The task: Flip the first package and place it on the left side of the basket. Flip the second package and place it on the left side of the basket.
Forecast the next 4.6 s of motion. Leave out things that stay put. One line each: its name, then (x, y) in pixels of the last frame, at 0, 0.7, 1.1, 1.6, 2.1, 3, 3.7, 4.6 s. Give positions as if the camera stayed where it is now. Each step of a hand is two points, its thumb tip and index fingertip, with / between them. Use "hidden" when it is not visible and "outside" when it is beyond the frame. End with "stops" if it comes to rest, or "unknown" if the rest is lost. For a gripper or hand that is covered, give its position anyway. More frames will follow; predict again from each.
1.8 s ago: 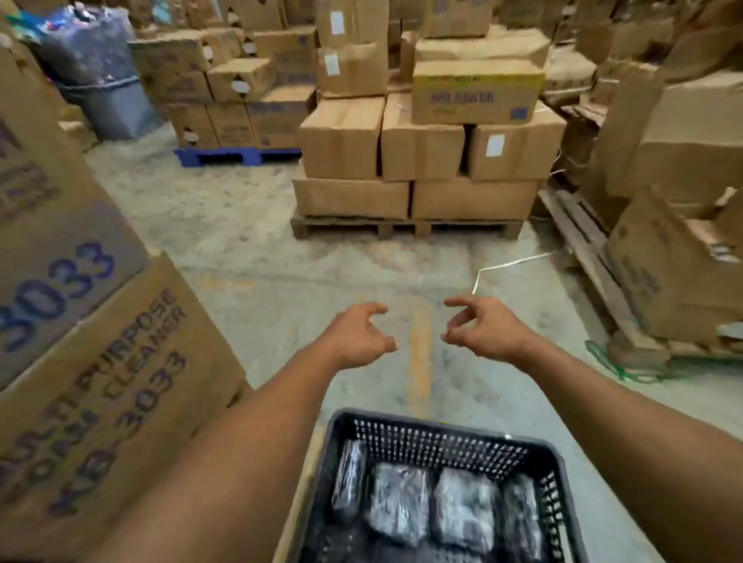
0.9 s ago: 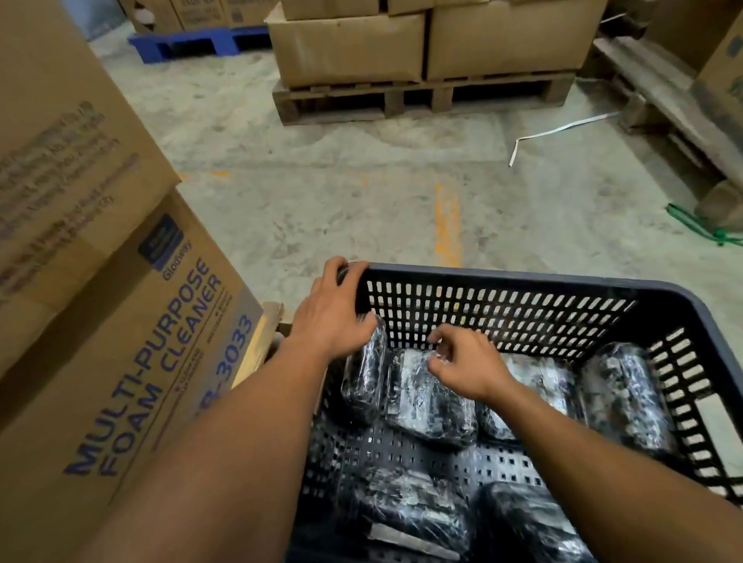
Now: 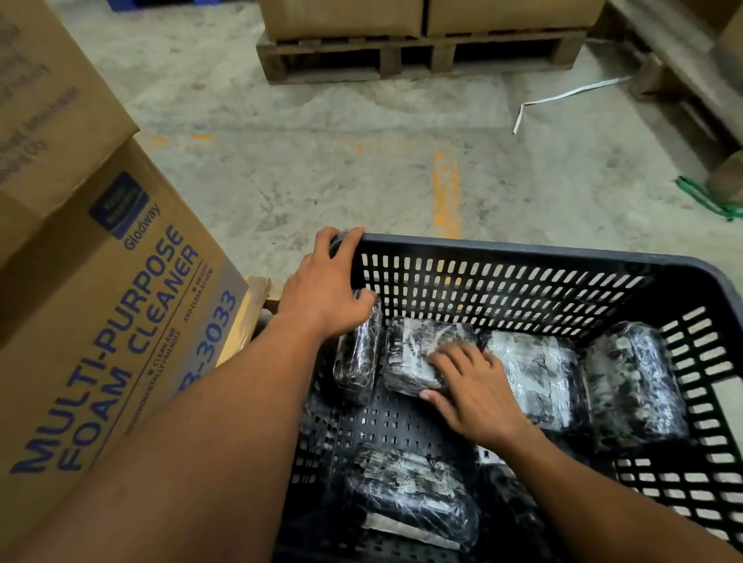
black plastic-wrapped package with white label: (425, 355) (427, 328) (472, 329) (453, 335) (414, 365) (443, 416) (443, 416) hidden
black plastic-wrapped package with white label: (359, 352) (359, 352) (359, 352) (359, 352) (359, 352) (416, 341) (418, 336) (431, 359)
left hand: (369, 289)/(358, 224) (371, 294)/(360, 226) (433, 303)/(412, 234) (400, 281)/(386, 252) (360, 292)/(347, 229) (374, 287)/(381, 245) (407, 298)/(405, 258) (371, 300)/(366, 240)
right hand: (419, 386)/(431, 360) (454, 345)/(440, 302) (482, 293)/(479, 257) (473, 314)/(499, 260) (433, 348)/(464, 314) (450, 344)/(442, 311) (461, 321)/(456, 281) (444, 354)/(473, 351)

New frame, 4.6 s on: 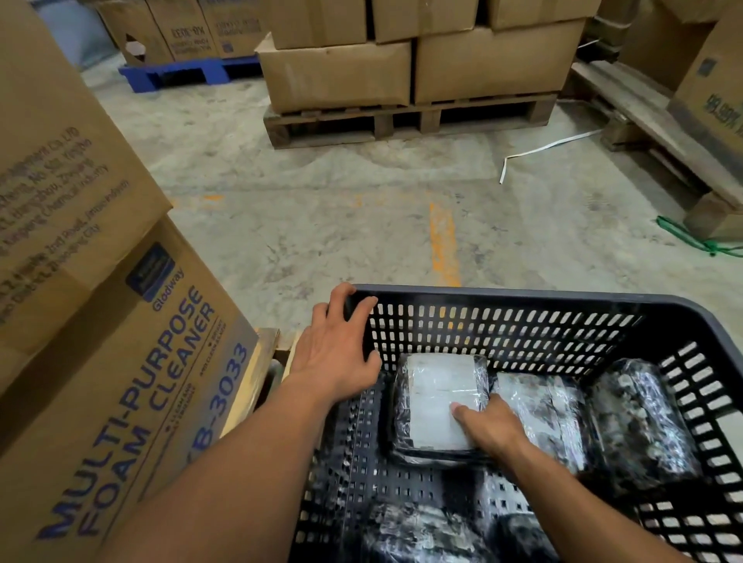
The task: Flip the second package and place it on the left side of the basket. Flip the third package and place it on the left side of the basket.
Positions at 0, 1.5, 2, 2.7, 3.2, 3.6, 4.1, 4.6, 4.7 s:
black plastic-wrapped package with white label: (440, 404) (413, 434) (413, 434) (413, 434) (413, 434) (413, 434) hidden hidden hidden
black plastic-wrapped package with white label: (424, 535) (424, 535) (429, 517) (455, 390) (469, 395) (449, 396) (448, 413) (414, 412) (409, 406)
left hand: (379, 348)/(372, 291) (392, 348)/(392, 293) (380, 343)/(377, 290) (446, 370)/(415, 349) (430, 337)/(402, 314) (413, 316)/(403, 299) (417, 313)/(401, 309) (393, 347)/(390, 313) (394, 354)/(394, 319)
right hand: (452, 398)/(480, 393) (432, 457)/(430, 440) (429, 486)/(414, 463) (478, 346)/(471, 321) (474, 338)/(467, 311) (466, 359)/(467, 336) (455, 361)/(462, 321) (420, 382)/(442, 364) (413, 379)/(437, 362)

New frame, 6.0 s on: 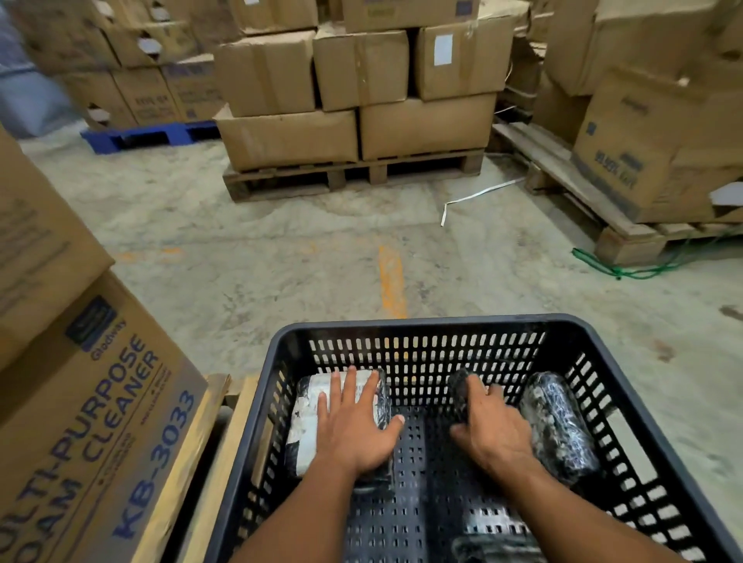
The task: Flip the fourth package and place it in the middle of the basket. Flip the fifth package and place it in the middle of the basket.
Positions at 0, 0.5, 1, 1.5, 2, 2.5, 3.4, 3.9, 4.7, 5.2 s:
black plastic-wrapped package with white label: (468, 398) (422, 417) (396, 402) (380, 390) (391, 424) (449, 411) (436, 439) (438, 466) stops
black plastic-wrapped package with white label: (558, 426) (558, 426) (558, 426) (558, 426) (558, 426) (558, 426) (558, 426) (545, 431) (479, 419) (448, 404)
left hand: (401, 411)/(376, 363) (409, 386)/(376, 367) (381, 368)/(372, 341) (367, 367)/(349, 348) (387, 390)/(371, 360) (369, 381)/(343, 355) (374, 416)/(358, 374) (378, 415)/(360, 372) (400, 399)/(383, 363) (445, 461)/(410, 372)
right hand: (452, 425)/(467, 385) (469, 363)/(471, 356) (441, 355)/(434, 326) (425, 368)/(435, 350) (423, 365)/(448, 365) (472, 385)/(475, 353) (454, 434)/(473, 404) (528, 405)/(539, 376) (480, 372)/(490, 334) (481, 373)/(475, 378)

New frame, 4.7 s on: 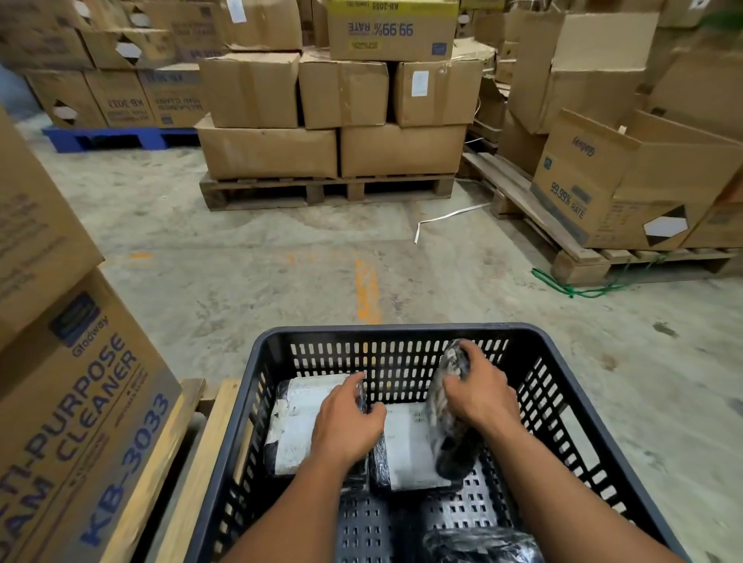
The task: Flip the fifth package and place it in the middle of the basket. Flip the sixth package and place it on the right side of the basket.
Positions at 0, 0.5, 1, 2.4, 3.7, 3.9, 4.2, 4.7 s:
black plastic-wrapped package with white label: (452, 410) (423, 398) (404, 390) (409, 428) (435, 438) stops
black plastic-wrapped package with white label: (482, 547) (482, 547) (482, 547) (482, 547) outside outside (485, 518) (469, 471)
left hand: (379, 399)/(362, 367) (420, 453)/(388, 374) (387, 349)/(366, 351) (350, 414)/(325, 376) (374, 424)/(354, 389) (373, 428)/(353, 393) (374, 430)/(359, 397) (402, 397)/(391, 395)
right hand: (451, 374)/(460, 340) (452, 375)/(447, 379) (415, 337)/(415, 349) (431, 412)/(436, 404) outside/(455, 536) outside/(455, 544) (468, 477)/(453, 471) (471, 418)/(456, 395)

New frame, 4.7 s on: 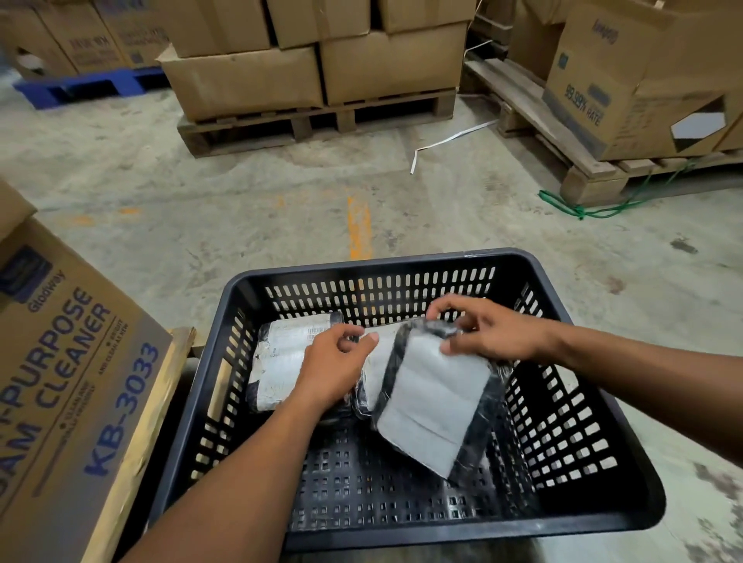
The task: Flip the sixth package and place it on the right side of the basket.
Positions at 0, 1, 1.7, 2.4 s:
black plastic-wrapped package with white label: (438, 400) (394, 350) (417, 356) (392, 360)
left hand: (375, 333)/(367, 332) (351, 321)/(339, 316) (336, 355)/(312, 319) (326, 366)/(311, 326)
right hand: (443, 350)/(429, 327) (411, 333)/(406, 296) (429, 343)/(449, 306) (401, 335)/(416, 290)

